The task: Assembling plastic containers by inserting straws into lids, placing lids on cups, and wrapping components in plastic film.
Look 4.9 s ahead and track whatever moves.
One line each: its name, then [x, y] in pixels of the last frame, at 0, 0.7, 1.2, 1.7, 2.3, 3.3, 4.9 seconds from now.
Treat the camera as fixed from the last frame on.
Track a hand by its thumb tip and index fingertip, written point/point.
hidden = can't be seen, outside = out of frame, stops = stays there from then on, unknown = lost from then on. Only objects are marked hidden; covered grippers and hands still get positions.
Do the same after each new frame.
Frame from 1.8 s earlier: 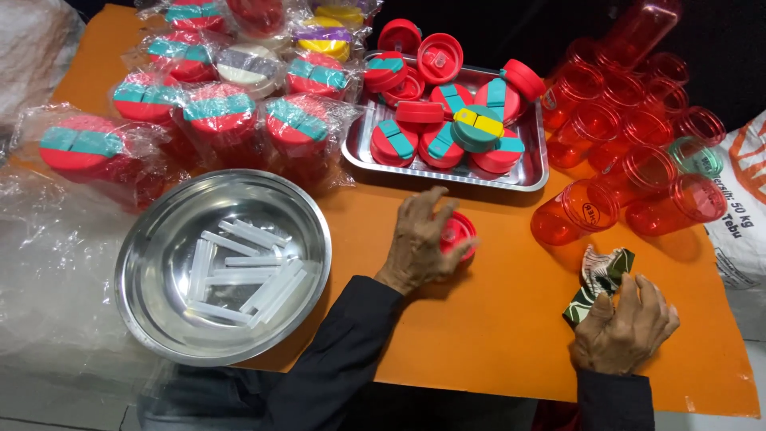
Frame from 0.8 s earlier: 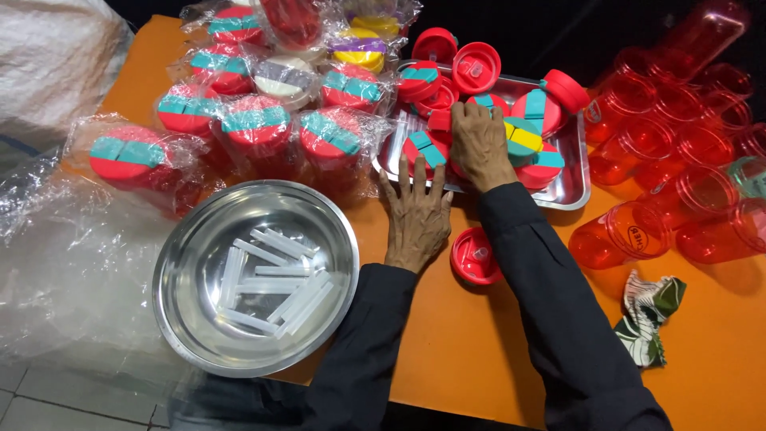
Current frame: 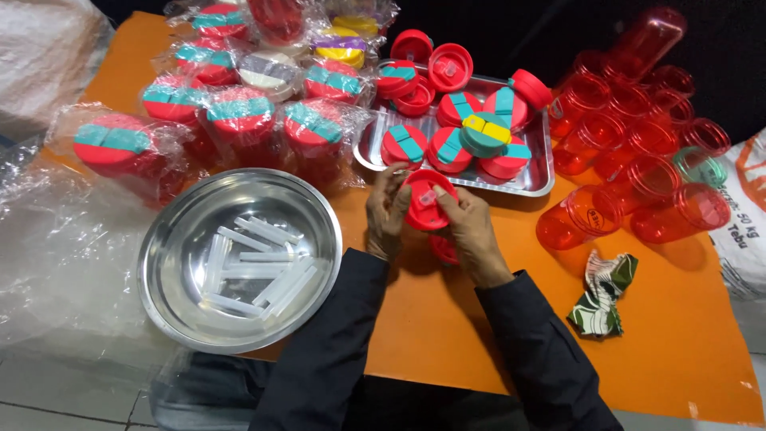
red plastic lid: [426, 199] [409, 196] [408, 198] [405, 210] [407, 191] [405, 195] [410, 197]
green and white patterned cloth: [602, 293] [607, 275] [518, 293] [405, 173] [417, 203] [409, 191] [392, 213]
left hand: [409, 188]/[406, 163] [380, 172]/[416, 173] [379, 172]/[410, 172] [388, 178]/[405, 168] [386, 156]/[412, 154] [392, 170]/[423, 183] [421, 205]/[390, 178]
right hand: [436, 187]/[431, 196] [569, 273]/[597, 270] [528, 335]/[524, 312] [412, 198]/[415, 188] [400, 242]/[396, 212] [401, 223]/[407, 224] [426, 211]/[424, 206]

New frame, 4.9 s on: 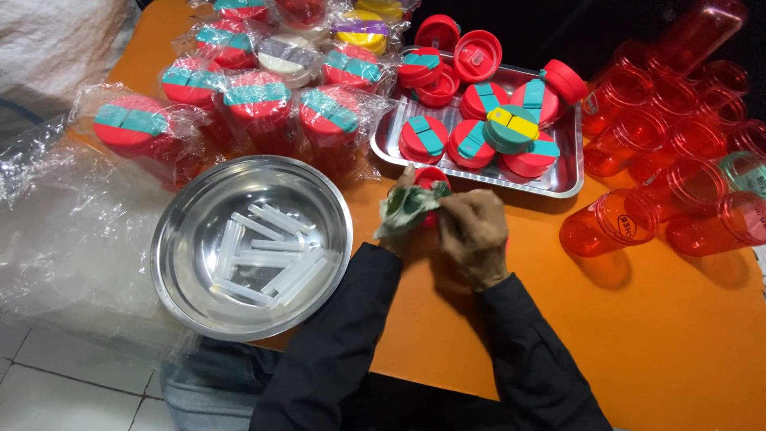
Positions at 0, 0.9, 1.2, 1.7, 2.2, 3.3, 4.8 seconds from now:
red plastic lid: [429, 192] [417, 193] [421, 195] [434, 210] [427, 206] [429, 185] [422, 176]
green and white patterned cloth: [408, 207] [428, 211] [427, 200] [453, 185] [423, 182] [430, 201] [504, 172]
left hand: [439, 200]/[409, 170] [397, 164]/[425, 166] [403, 165]/[430, 167] [425, 171]/[447, 181] [409, 165]/[437, 165] [418, 176]/[437, 170] [411, 163]/[422, 155]
right hand: [444, 206]/[441, 202] [432, 222]/[430, 201] [450, 213]/[448, 204] [454, 195]/[453, 196] [418, 232]/[423, 187] [414, 246]/[427, 185] [509, 180]/[519, 165]

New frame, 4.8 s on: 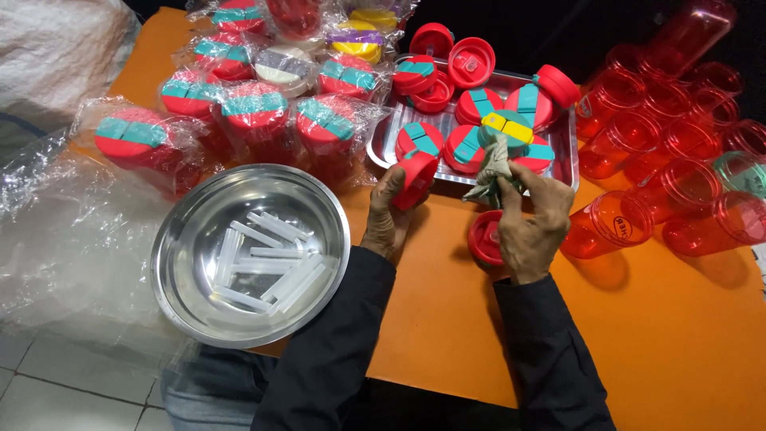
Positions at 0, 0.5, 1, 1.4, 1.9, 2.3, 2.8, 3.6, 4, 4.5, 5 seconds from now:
red plastic lid: [414, 181] [435, 196] [428, 196] [422, 190] [421, 194] [439, 219] [423, 222] [437, 214] [432, 208] [425, 202] [444, 202]
green and white patterned cloth: [494, 175] [472, 180] [446, 203] [439, 205] [451, 191] [462, 186] [428, 212] [458, 189] [410, 215] [448, 203] [437, 229]
left hand: [402, 169]/[414, 160] [425, 191]/[445, 181] [424, 188]/[432, 173] [401, 170]/[426, 169] [394, 164]/[430, 159] [428, 185]/[456, 195] [421, 184]/[445, 200] [421, 176]/[445, 186] [410, 178]/[418, 180] [405, 167]/[438, 167] [442, 168]/[453, 199]
right hand: [499, 182]/[508, 168] [481, 190]/[474, 179] [465, 197]/[466, 181] [458, 200]/[458, 182] [461, 196]/[460, 184] [469, 187]/[468, 178] [438, 199]/[432, 190] [468, 186]/[464, 168] [411, 216]/[413, 189] [465, 194]/[457, 176] [461, 195]/[455, 171]

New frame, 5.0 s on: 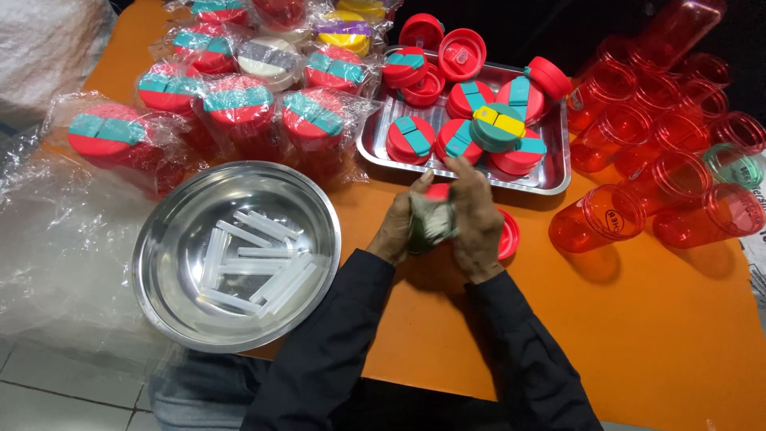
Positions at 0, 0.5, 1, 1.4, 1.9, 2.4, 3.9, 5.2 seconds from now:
red plastic lid: [437, 196] [439, 192] [419, 193] [421, 191] [422, 186] [423, 159] [414, 149] [414, 149]
green and white patterned cloth: [430, 224] [385, 241] [397, 217] [403, 219] [422, 215] [418, 214] [425, 280] [476, 289]
left hand: [435, 162]/[446, 194] [379, 161]/[415, 174] [395, 171]/[421, 170] [407, 170]/[430, 176] [422, 169]/[426, 162] [454, 158]/[430, 131] [440, 228]/[441, 215] [285, 281]/[282, 259]
right hand: [454, 189]/[447, 165] [403, 217]/[404, 186] [439, 196]/[441, 173] [437, 197]/[445, 167] [450, 194]/[448, 177] [440, 212]/[439, 204] [438, 260]/[444, 257] [295, 248]/[303, 254]

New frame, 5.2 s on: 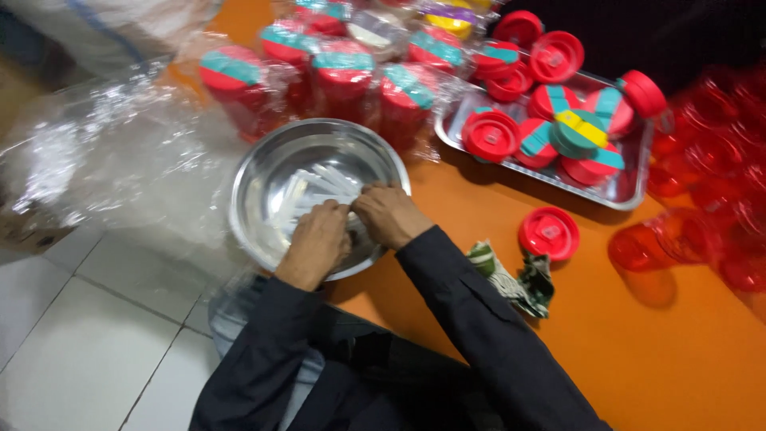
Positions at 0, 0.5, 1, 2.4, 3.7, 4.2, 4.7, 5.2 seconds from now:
red plastic lid: [549, 235] [549, 235] [533, 237] [482, 220] stops
translucent plastic straw: hidden [436, 194] [557, 222] [522, 194] [504, 200] stops
left hand: [344, 235]/[344, 215] [388, 226]/[370, 170] [537, 252]/[543, 206] [493, 221]/[494, 209] [491, 214]/[491, 207] stops
right hand: [359, 208]/[364, 215] [452, 201]/[445, 197] [562, 235]/[562, 234] [506, 198]/[512, 190] [493, 210]/[502, 207] [492, 209]/[496, 194] [490, 210]/[496, 206] [489, 207]/[498, 208]

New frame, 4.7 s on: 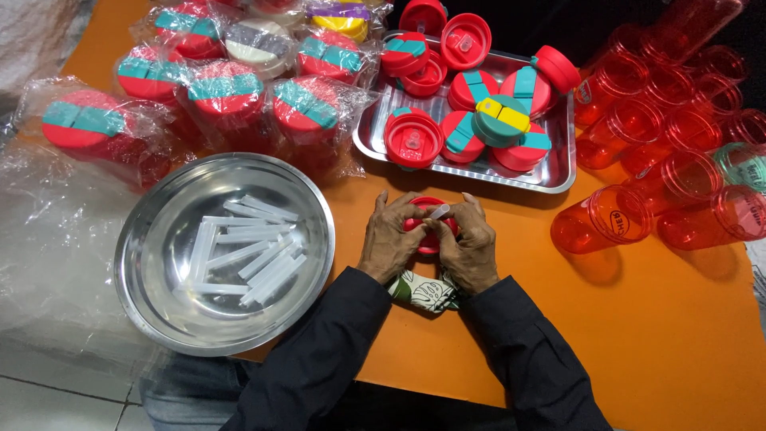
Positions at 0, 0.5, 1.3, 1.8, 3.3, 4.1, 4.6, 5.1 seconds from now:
red plastic lid: [430, 225] [429, 224] [430, 224] [430, 224] [428, 227] [416, 216] [403, 203] [394, 197]
green and white patterned cloth: [424, 292] [424, 292] [424, 292] [424, 292] [424, 292] [458, 274] [465, 179] [521, 157]
translucent plastic straw: [438, 213] [439, 211] [439, 212] [440, 212] [434, 215] [422, 188] [404, 163] [406, 154]
left hand: [429, 228]/[430, 218] [431, 225]/[431, 218] [429, 223]/[429, 219] [428, 223]/[428, 219] [446, 265]/[419, 188] [434, 246]/[403, 187] [419, 219]/[391, 177] [390, 189]/[388, 170]
right hand: [429, 219]/[434, 215] [427, 217]/[436, 216] [426, 217]/[437, 217] [425, 217]/[436, 216] [480, 310]/[487, 240] [468, 271]/[478, 259] [463, 193]/[486, 143] [520, 169]/[547, 159]

